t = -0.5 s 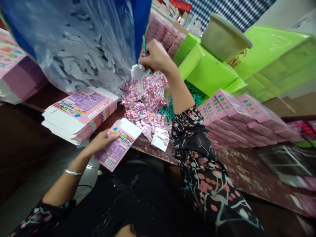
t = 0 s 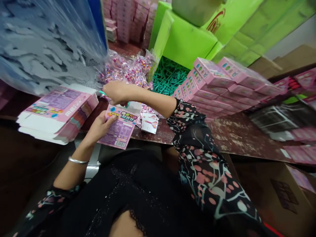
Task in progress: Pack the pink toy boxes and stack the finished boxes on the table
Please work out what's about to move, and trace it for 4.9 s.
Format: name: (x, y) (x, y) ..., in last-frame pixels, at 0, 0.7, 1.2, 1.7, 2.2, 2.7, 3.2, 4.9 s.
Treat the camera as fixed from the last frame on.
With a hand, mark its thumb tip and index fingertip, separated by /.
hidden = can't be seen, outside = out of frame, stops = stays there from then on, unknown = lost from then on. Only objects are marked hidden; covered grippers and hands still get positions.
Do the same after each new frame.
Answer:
pink toy box: (118, 126) (120, 122) (99, 124) (70, 127) (101, 131) (112, 127) (120, 135) (127, 142)
teal toy hammer: (107, 61) (114, 99) hidden hidden hidden hidden hidden hidden
bag of colorful beads: hidden hidden (112, 116) (111, 119) (121, 89) (115, 109) (121, 113) hidden

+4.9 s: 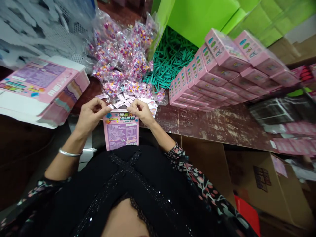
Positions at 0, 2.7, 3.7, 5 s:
pink toy box: (121, 130) (239, 39) stops
right hand: (124, 110)/(131, 111) (184, 51)/(177, 54) (139, 92)/(137, 89) (106, 122)/(110, 104)

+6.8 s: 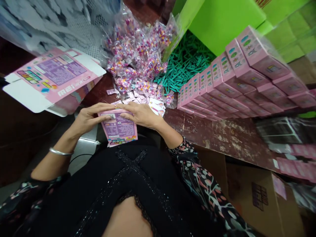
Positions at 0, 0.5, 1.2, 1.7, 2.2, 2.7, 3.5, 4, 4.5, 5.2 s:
pink toy box: (118, 125) (115, 114) (106, 128) (110, 124) (83, 135) (87, 132) (96, 130) (98, 130) (94, 127) (115, 116)
white instruction card: hidden hidden (155, 109) (132, 106) hidden hidden hidden hidden hidden hidden
teal toy hammer: hidden hidden hidden hidden hidden hidden (170, 74) (106, 38) (89, 16) (129, 79)
left hand: (113, 118)/(114, 108) (106, 122)/(91, 89) (108, 119)/(105, 117) (110, 115)/(106, 112) (90, 123)/(87, 122) (89, 121)/(89, 121) (99, 118)/(97, 118) (102, 118)/(101, 118) (95, 114)/(96, 117) (116, 108)/(111, 106)
right hand: (119, 114)/(114, 105) (139, 111)/(138, 110) (154, 120)/(156, 115) (134, 103)/(137, 109) (125, 97)/(122, 102) (155, 84)/(153, 82) (166, 85)/(168, 85) (108, 54)/(107, 58) (99, 32)/(99, 36) (142, 90)/(143, 92)

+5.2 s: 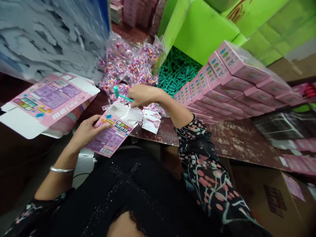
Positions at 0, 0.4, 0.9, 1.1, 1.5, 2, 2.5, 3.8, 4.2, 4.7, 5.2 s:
pink toy box: (112, 132) (116, 130) (108, 125) (112, 127) (109, 126) (79, 159) (84, 155) (106, 132) (108, 128) (111, 126) (113, 131)
teal toy hammer: (122, 95) (111, 90) (118, 111) (119, 111) hidden hidden hidden hidden hidden hidden hidden
bag of colorful beads: hidden hidden hidden hidden hidden hidden (111, 84) (128, 101) (130, 111) (126, 114) (127, 119)
left hand: (111, 124)/(107, 122) (115, 122)/(110, 120) (105, 118)/(99, 118) (109, 120)/(103, 118) (106, 120)/(101, 118) (89, 146)/(86, 142) (91, 144)/(90, 142) (101, 128)/(102, 119) (104, 125)/(103, 112) (110, 125)/(105, 110) (110, 125)/(107, 114)
right hand: (135, 104)/(136, 106) (116, 101)/(122, 105) (125, 112)/(135, 112) (124, 110)/(128, 110) (105, 106)/(105, 96) (127, 104)/(126, 107) (116, 90)/(116, 89) (127, 100)/(131, 99) (124, 103)/(131, 106) (120, 107)/(125, 111) (126, 117)/(127, 120)

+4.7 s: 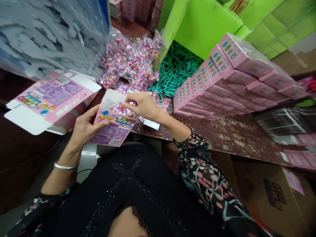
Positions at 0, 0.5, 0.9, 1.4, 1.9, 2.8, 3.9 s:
pink toy box: (114, 122) (115, 127) (118, 126) (119, 125) (112, 119) (117, 121) (120, 120)
bag of colorful beads: (127, 110) (129, 115) (125, 109) hidden hidden (112, 122) (129, 118)
right hand: (122, 103)/(127, 107) (128, 113)/(129, 116) (123, 103)/(122, 107) (113, 109)/(121, 114) (129, 112)/(126, 115) (124, 122)/(115, 120) (143, 111)/(140, 116)

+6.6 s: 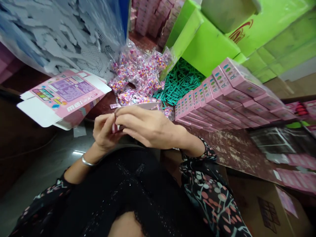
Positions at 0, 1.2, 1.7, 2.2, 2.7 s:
pink toy box: (131, 117) (134, 131) (132, 134) (132, 138) (132, 139)
right hand: (125, 127)/(115, 126) (137, 111)/(132, 109) (142, 122)/(142, 121) (136, 124)/(142, 124) (135, 120)/(128, 120)

